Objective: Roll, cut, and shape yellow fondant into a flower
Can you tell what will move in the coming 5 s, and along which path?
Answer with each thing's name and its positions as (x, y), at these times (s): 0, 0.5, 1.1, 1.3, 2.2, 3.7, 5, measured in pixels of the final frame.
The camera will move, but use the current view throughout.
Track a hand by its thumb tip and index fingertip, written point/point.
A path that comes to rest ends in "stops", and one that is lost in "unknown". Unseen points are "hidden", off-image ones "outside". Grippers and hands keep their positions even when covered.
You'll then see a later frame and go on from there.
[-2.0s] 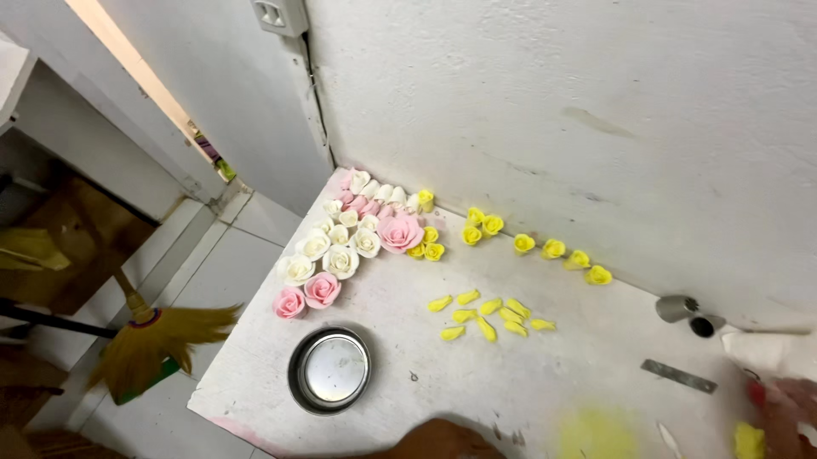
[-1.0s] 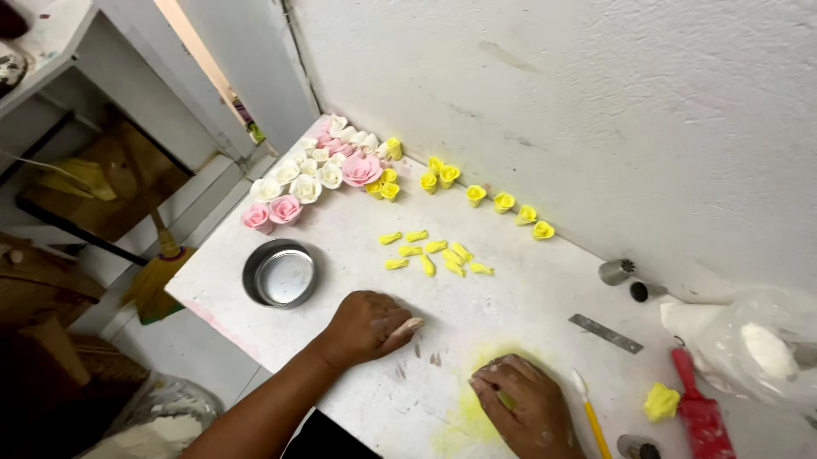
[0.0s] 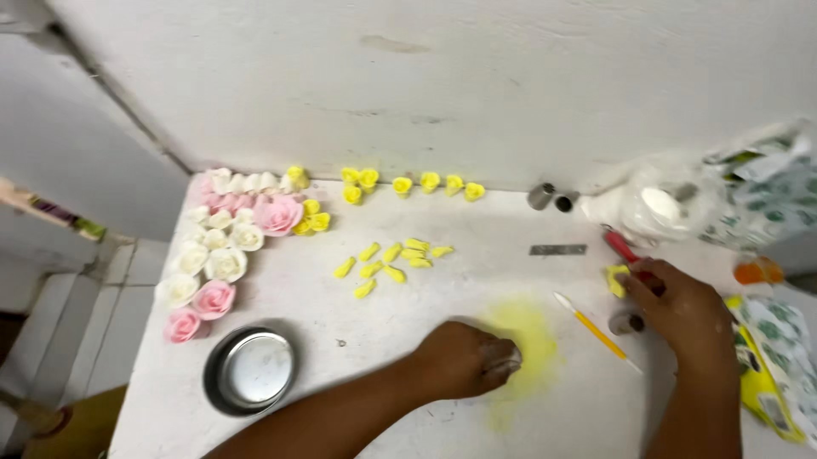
yellow fondant piece: (618, 279) (571, 270) hidden hidden hidden hidden (519, 367)
left hand: (511, 367)/(512, 358) (516, 328)/(511, 286) (505, 358)/(497, 347) (497, 332)/(482, 326) (507, 357)/(496, 344) (491, 348)/(490, 334) (517, 387)/(513, 364)
right hand: (626, 279)/(632, 277) (583, 288)/(592, 264) (505, 331)/(483, 265) (489, 313)/(477, 249) (514, 321)/(505, 259) (523, 308)/(522, 241) (566, 305)/(549, 254)

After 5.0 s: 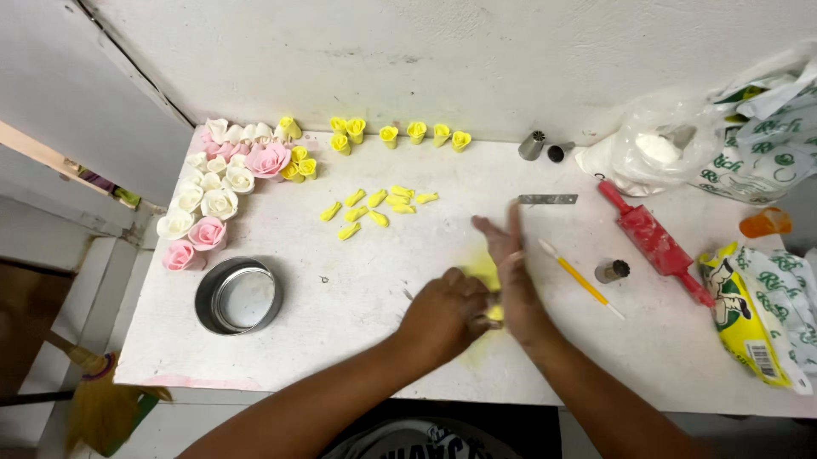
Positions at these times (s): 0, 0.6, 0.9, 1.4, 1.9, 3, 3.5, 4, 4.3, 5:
left hand: (488, 329)/(486, 308) (466, 285)/(465, 271) (490, 329)/(486, 312) (468, 332)/(474, 311) (491, 330)/(487, 311) (483, 310)/(471, 309) (467, 291)/(466, 276) (496, 291)/(485, 282) (469, 332)/(464, 322) (495, 276)/(482, 268)
right hand: (527, 241)/(521, 197) (499, 213)/(508, 190) (555, 251)/(539, 202) (466, 308)/(466, 234) (514, 255)/(529, 206) (478, 272)/(494, 211) (494, 241)/(513, 189) (481, 247)/(499, 194) (459, 304)/(472, 233) (485, 225)/(501, 175)

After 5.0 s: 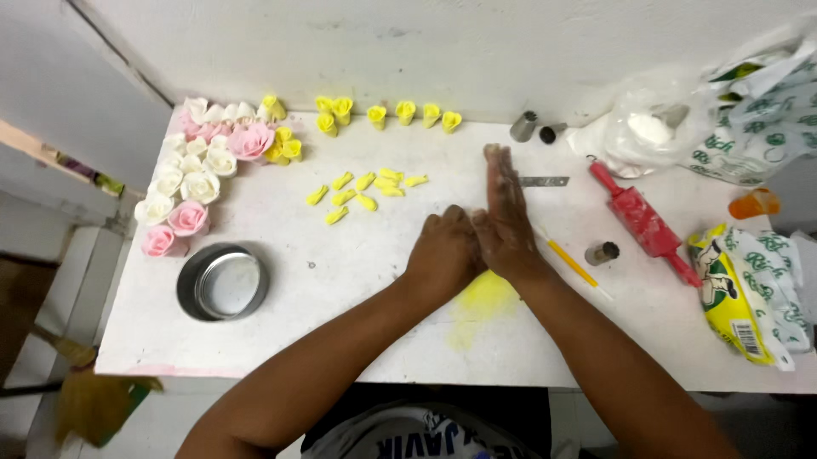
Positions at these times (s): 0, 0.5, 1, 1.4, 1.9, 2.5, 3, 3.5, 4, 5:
yellow fondant piece: hidden (481, 250) (483, 253) (484, 256) hidden hidden hidden hidden hidden (469, 283)
red rolling pin: (645, 223) (645, 223) (645, 223) (645, 223) (645, 223) (645, 223) (645, 223) (645, 223) (638, 223) (746, 227)
left hand: (487, 260)/(474, 253) (476, 267)/(459, 235) (485, 266)/(471, 261) (478, 268)/(466, 236) (480, 286)/(460, 271) (397, 231)/(406, 207) (506, 254)/(491, 208) (476, 314)/(478, 293) (520, 255)/(534, 211) (623, 204)/(639, 148)
right hand: (476, 208)/(492, 156) (544, 187)/(532, 164) (464, 220)/(480, 163) (540, 194)/(533, 165) (447, 229)/(471, 168) (424, 199)/(443, 142) (518, 212)/(476, 186) (642, 257)/(653, 217) (668, 264)/(676, 259) (753, 276)/(767, 266)

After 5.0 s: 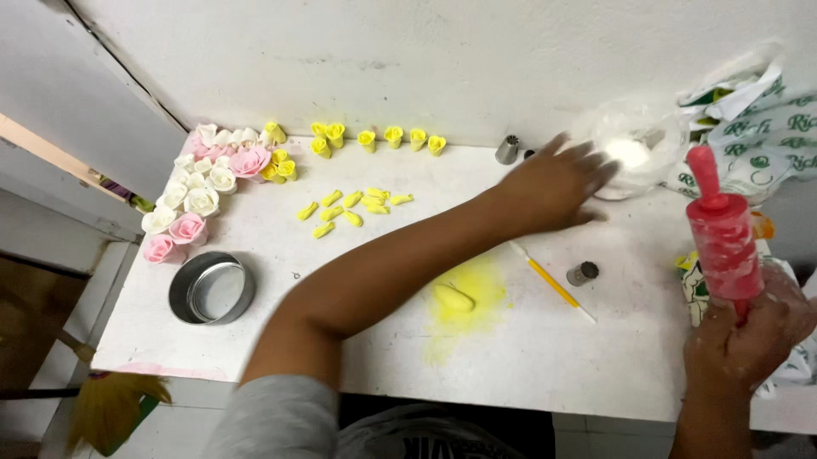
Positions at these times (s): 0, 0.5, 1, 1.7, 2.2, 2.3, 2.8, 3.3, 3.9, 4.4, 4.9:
yellow fondant piece: (453, 298) (443, 253) (460, 299) (460, 309) (461, 316) (461, 316) (491, 285) (477, 279) (465, 307) (448, 285) (448, 285)
red rolling pin: (724, 245) (581, 262) (528, 253) (463, 310) (470, 294) (469, 305) (495, 267) (542, 252) (535, 260) (465, 333) (467, 313)
silver metal piping tip: (582, 273) (591, 261) (600, 250) stops
left hand: (603, 222)/(617, 167) (443, 266)/(446, 234) (456, 310)/(457, 281) (436, 269)/(446, 232) (440, 248)/(452, 211) (435, 265)/(450, 227) (411, 218)/(422, 201) (488, 279)/(481, 274) (477, 355)/(479, 280) (433, 307)/(434, 252) (430, 273)/(444, 236)
right hand: (729, 293)/(746, 284) (593, 308)/(578, 295) (556, 286)/(564, 274) (503, 326)/(494, 293) (505, 314)/(501, 267) (499, 334)/(496, 282) (530, 307)/(520, 292) (551, 300)/(568, 273) (545, 303)/(561, 273) (494, 360)/(493, 307) (506, 316)/(491, 277)

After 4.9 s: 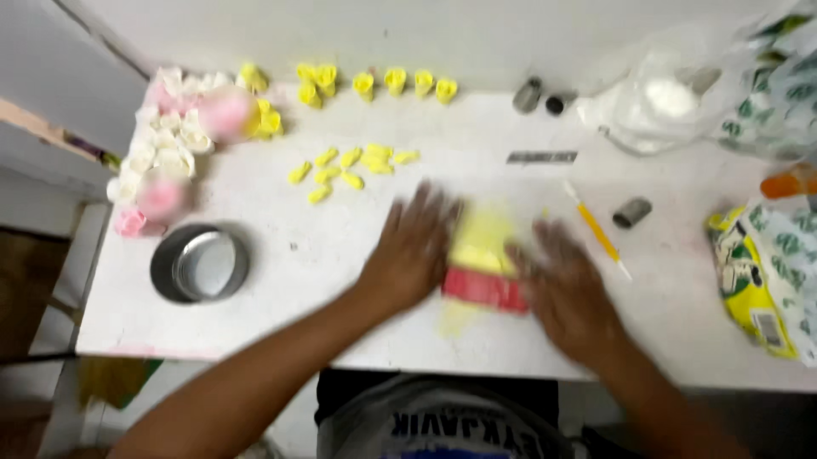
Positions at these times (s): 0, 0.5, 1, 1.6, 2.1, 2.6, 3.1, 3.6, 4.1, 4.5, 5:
yellow fondant piece: (480, 259) (480, 259) (478, 295) (456, 281) (456, 281) (456, 281) (456, 281) (456, 281) (465, 281) (488, 284) (448, 261)
red rolling pin: (485, 289) (483, 314) (579, 256) (544, 270) (459, 262) (467, 245) (474, 252) (528, 240) (562, 228) (553, 225) (553, 225)
left hand: (442, 246)/(458, 205) (442, 281)/(458, 235) (485, 278)/(482, 251) (401, 253)/(408, 224) (415, 199)/(425, 154) (426, 191)/(436, 148) (436, 200)/(448, 163) (428, 221)/(425, 212) (455, 262)/(457, 226) (480, 268)/(483, 256) (433, 231)/(454, 205)
right hand: (526, 291)/(511, 249) (501, 345)/(510, 278) (586, 297)/(591, 272) (560, 311)/(571, 274) (499, 253)/(476, 222) (500, 220)/(491, 176) (511, 235)/(507, 185) (536, 278)/(554, 245) (571, 260)/(598, 227) (588, 137)/(578, 111) (539, 132)/(553, 96)

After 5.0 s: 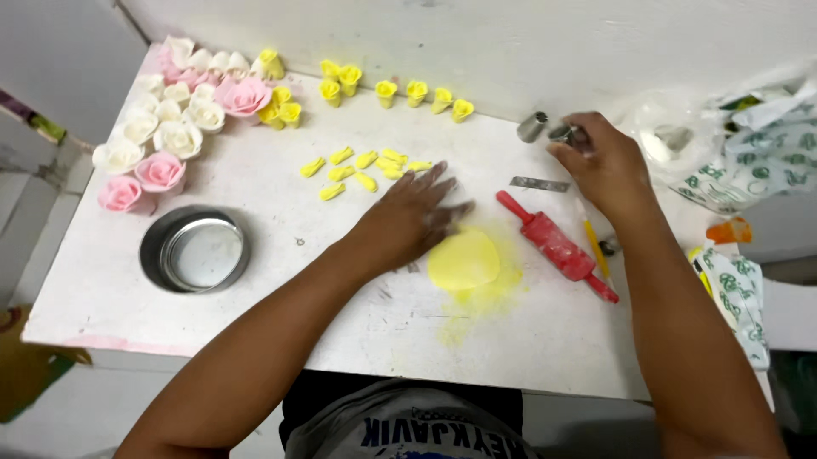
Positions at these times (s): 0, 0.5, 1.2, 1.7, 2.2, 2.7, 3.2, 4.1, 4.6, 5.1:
yellow fondant piece: (463, 259) (463, 259) (463, 259) (463, 259) (463, 259) (463, 259) (463, 259) (468, 264) (474, 266) (503, 243)
dark metal piping tip: (566, 134) (457, 244) (480, 238) (544, 232) (482, 252) (545, 228) (465, 273) (558, 261) (569, 261) (581, 261)
left hand: (448, 232)/(469, 210) (442, 203)/(448, 185) (439, 239)/(447, 223) (444, 239)/(451, 225) (442, 238)/(455, 225) (440, 240)/(455, 231) (439, 233)/(451, 224) (439, 246)/(446, 226) (450, 254)/(452, 230) (486, 245)/(491, 220)
right hand: (552, 154)/(567, 123) (462, 247)/(454, 231) (479, 250)/(480, 231) (548, 245)/(554, 224) (486, 257)/(479, 243) (544, 243)/(552, 226) (474, 277)/(464, 265) (558, 271)/(564, 263) (536, 254)/(537, 222) (511, 220)/(501, 218)

